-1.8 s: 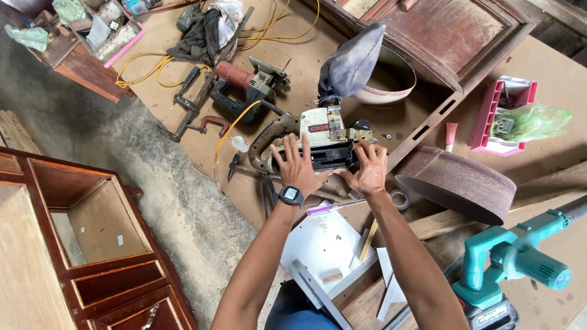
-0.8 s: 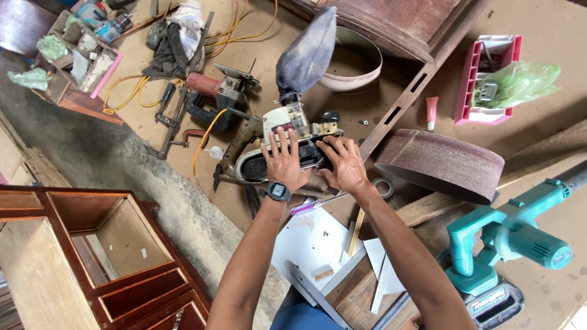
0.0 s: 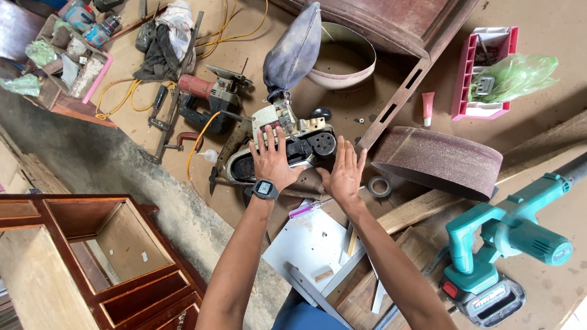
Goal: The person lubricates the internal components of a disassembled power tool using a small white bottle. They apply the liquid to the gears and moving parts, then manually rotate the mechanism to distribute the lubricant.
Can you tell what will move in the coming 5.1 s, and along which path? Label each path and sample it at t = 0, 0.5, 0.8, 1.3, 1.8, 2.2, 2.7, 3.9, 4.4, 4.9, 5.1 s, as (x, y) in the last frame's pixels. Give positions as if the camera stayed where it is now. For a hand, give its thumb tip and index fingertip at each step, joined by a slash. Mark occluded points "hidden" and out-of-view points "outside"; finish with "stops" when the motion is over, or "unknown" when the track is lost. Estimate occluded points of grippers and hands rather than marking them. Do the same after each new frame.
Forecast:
small white squeeze bottle: (210, 156) (210, 156) (210, 156) (223, 159) (185, 175) (337, 203) (339, 197) (340, 172) (337, 163) (331, 161) (331, 160)
left hand: (305, 169)/(279, 127) (316, 167)/(293, 127) (320, 167)/(296, 124) (293, 162)/(264, 124) (305, 170)/(282, 131) (297, 167)/(275, 126) (296, 171)/(271, 131) stops
right hand: (317, 173)/(340, 138) (252, 196)/(244, 182) (237, 166)/(236, 143) (236, 166)/(240, 154) (188, 186)/(191, 166) (329, 205)/(339, 193) (323, 212)/(338, 190) (329, 182)/(334, 163) (331, 173)/(334, 158) (324, 170)/(329, 158) (324, 169)/(329, 157)

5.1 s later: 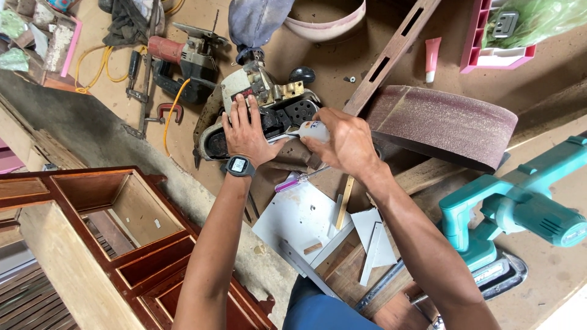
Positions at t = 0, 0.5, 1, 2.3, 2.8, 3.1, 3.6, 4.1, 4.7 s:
small white squeeze bottle: (314, 131) (314, 132) (329, 134) (320, 132) (333, 137) (338, 147) (330, 137) (325, 132) (328, 133)
right hand: (309, 141)/(315, 126) (307, 141)/(314, 127) (318, 143)/(325, 132) (312, 137)/(319, 126) (323, 146)/(329, 132) (327, 156)/(334, 138) (324, 142)/(328, 128) (318, 142)/(320, 124) (314, 133)/(323, 127)

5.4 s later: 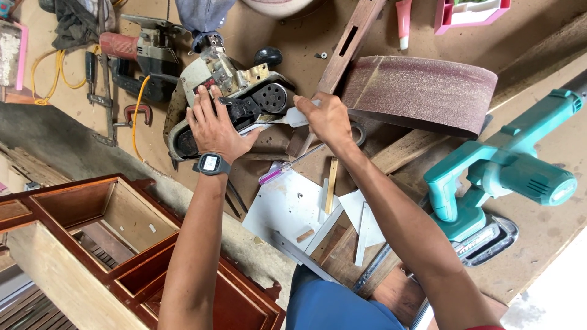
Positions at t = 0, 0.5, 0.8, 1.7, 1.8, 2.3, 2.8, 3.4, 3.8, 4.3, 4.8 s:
small white squeeze bottle: (302, 115) (297, 114) (297, 111) (296, 113) (293, 113) (286, 113) (296, 112) (287, 112) (285, 112) (322, 133) (303, 123)
right hand: (295, 100)/(302, 111) (292, 99)/(298, 107) (288, 104)/(298, 110) (286, 115)/(300, 117) (280, 119)/(295, 118) (272, 117)/(290, 117) (284, 110)/(300, 115) (275, 115)/(293, 119) (274, 110)/(292, 112) (318, 131)/(322, 133) (291, 121)/(309, 122)

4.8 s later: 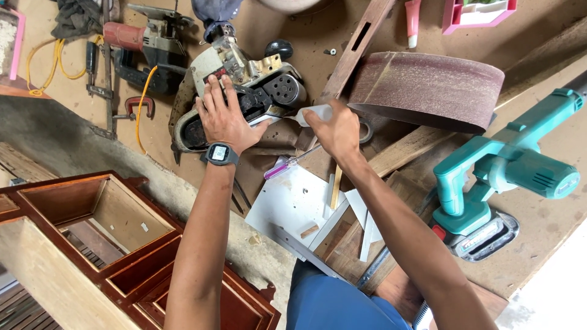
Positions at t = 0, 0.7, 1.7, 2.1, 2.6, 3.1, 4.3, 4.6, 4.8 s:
small white squeeze bottle: (315, 116) (306, 112) (319, 147) (328, 201) (318, 194) (322, 172) (323, 164) stops
right hand: (303, 114)/(320, 115) (298, 109)/(311, 114) (313, 160)/(327, 144) (317, 207)/(329, 190) (314, 198)/(324, 185) (315, 176)/(328, 165) (256, 162)/(274, 119) stops

